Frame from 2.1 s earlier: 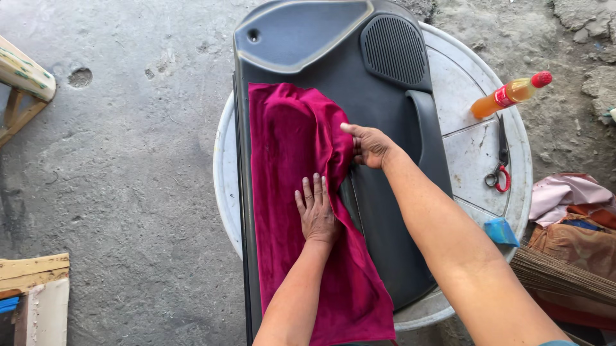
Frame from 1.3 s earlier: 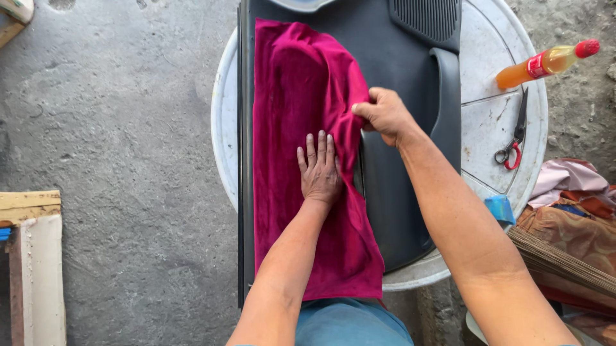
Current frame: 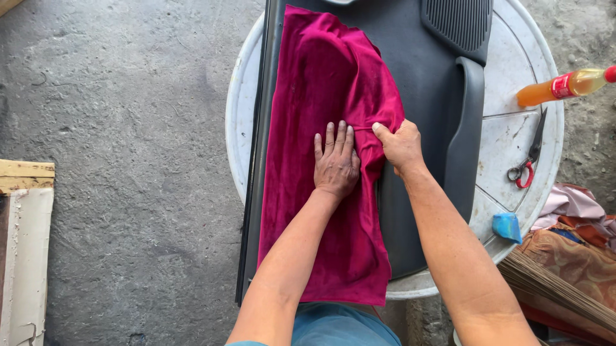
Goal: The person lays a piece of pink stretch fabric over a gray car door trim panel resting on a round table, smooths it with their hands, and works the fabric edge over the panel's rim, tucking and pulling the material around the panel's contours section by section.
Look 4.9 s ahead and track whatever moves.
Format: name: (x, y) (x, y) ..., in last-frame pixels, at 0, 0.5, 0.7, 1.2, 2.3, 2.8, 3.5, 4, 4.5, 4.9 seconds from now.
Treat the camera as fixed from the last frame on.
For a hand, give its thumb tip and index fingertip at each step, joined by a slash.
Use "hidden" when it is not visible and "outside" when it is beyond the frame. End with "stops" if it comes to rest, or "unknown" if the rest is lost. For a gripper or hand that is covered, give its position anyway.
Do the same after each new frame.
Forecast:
pink stretch fabric: (329, 159) (328, 158) (327, 156) (328, 158) (326, 156) (325, 166) (325, 163) (316, 165) (327, 166) (328, 165)
left hand: (354, 152)/(349, 126) (353, 153)/(350, 124) (353, 153)/(350, 124) (353, 153)/(352, 126) (345, 138)/(349, 108) (349, 126)/(347, 97) (351, 124)/(349, 94) (350, 129)/(345, 100) (347, 125)/(344, 101) (348, 116)/(346, 88)
right hand: (374, 125)/(375, 125) (363, 135)/(379, 150) (361, 133)/(374, 146) (371, 136)/(370, 130) (370, 138)/(368, 129) (367, 87)/(367, 83) (355, 92)/(363, 89) (322, 106)/(326, 100) (378, 83)/(380, 84) (379, 90)/(381, 87)

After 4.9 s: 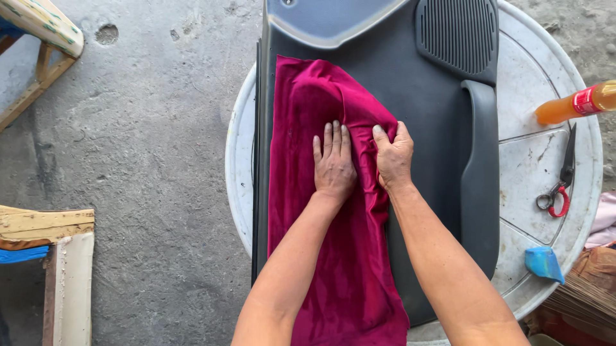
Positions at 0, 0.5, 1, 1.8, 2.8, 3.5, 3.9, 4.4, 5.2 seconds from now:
left hand: (347, 153)/(342, 125) (350, 154)/(348, 124) (342, 176)/(324, 145) (301, 103)/(265, 79) (350, 176)/(344, 152) (336, 309)/(314, 284) (294, 293)/(282, 272) (290, 297)/(283, 274) (287, 303)/(281, 274)
right hand: (375, 126)/(377, 123) (375, 125)/(376, 121) (376, 123)/(378, 121) (373, 126)/(375, 126) (378, 123)/(380, 123) (373, 264)/(375, 249) (303, 286)/(302, 256) (299, 278)/(305, 247) (308, 310)/(312, 280)

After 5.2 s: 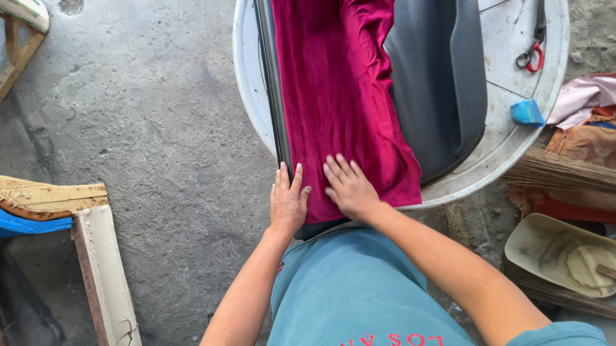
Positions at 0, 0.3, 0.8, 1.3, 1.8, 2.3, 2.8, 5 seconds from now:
pink stretch fabric: (337, 86) (340, 88) (341, 93) (339, 94) (336, 103) (338, 97) (336, 91) (318, 65)
left hand: (309, 189)/(299, 165) (311, 190)/(300, 165) (308, 190)/(300, 167) (319, 120)/(310, 94) (321, 106)/(312, 80) (317, 98)/(305, 73) (294, 101)/(273, 83) (368, 112)/(344, 90)
right hand: (328, 192)/(327, 166) (328, 164)/(331, 136) (329, 198)/(322, 172) (343, 207)/(355, 175) (335, 150)/(345, 119) (334, 186)/(340, 155) (310, 104)/(321, 73) outside

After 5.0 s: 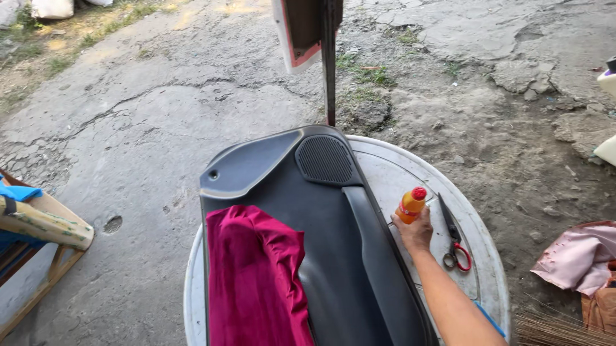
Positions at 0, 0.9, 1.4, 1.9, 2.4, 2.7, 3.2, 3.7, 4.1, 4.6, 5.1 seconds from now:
pink stretch fabric: (255, 293) (278, 330) (271, 322) (281, 329) (282, 324) (280, 332) outside (271, 341) (269, 339) (266, 337) (265, 344)
left hand: (312, 335)/(282, 315) outside outside (271, 337)/(282, 301) (273, 342)/(295, 320) (269, 307)/(290, 290) (271, 304)/(291, 281) (296, 296)/(304, 290) (293, 297)/(300, 288) (287, 305)/(301, 296) (289, 298)/(291, 295)
right hand: (390, 213)/(417, 201) outside outside outside outside outside outside (301, 332)/(316, 329) (294, 331)/(307, 317) (294, 322)/(303, 324) (289, 323)/(298, 326)

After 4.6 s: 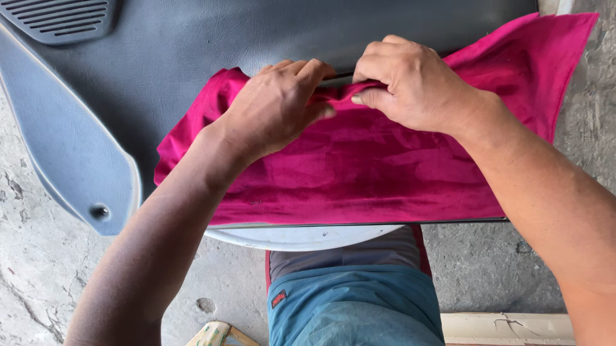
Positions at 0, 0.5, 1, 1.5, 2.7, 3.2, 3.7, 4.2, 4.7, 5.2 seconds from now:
pink stretch fabric: (368, 149) (376, 150) (376, 145) (356, 142) (348, 134) (345, 131) (338, 133) (333, 126) stops
left hand: (330, 109)/(321, 82) (320, 104)/(317, 100) (331, 85)/(315, 76) (319, 79)/(300, 85) (370, 55)/(327, 80) (346, 47)/(306, 74) (323, 55)/(287, 78) (330, 47)/(292, 73) (293, 48)/(258, 81) (300, 41)/(261, 76)
right hand: (356, 102)/(363, 87) (357, 110)/(365, 95) (355, 83)/(362, 72) (351, 69)/(361, 61) (349, 41)/(361, 35) (347, 32)/(359, 29) (289, 57)/(291, 30) (281, 53)/(288, 38) (286, 35)/(275, 13) (243, 78)/(236, 64)

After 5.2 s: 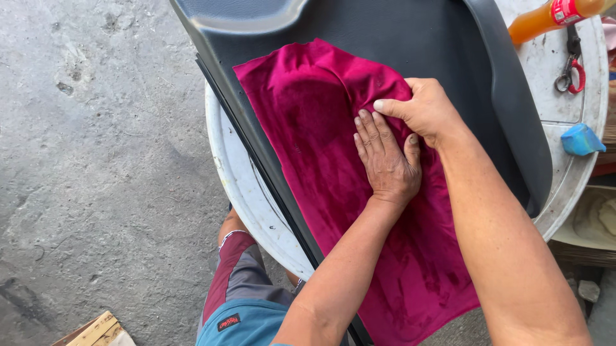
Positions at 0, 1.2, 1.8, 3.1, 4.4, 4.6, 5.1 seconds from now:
left hand: (414, 136)/(373, 114) (412, 143)/(371, 116) (409, 145)/(376, 116) (408, 147)/(373, 112) (396, 157)/(370, 125) (393, 160)/(368, 128) (372, 153)/(369, 112)
right hand: (378, 104)/(381, 93) (369, 95)/(368, 86) (370, 90)/(385, 93) (367, 80)/(372, 74) (356, 87)/(381, 89) (354, 88)/(382, 92) (348, 89)/(372, 94)

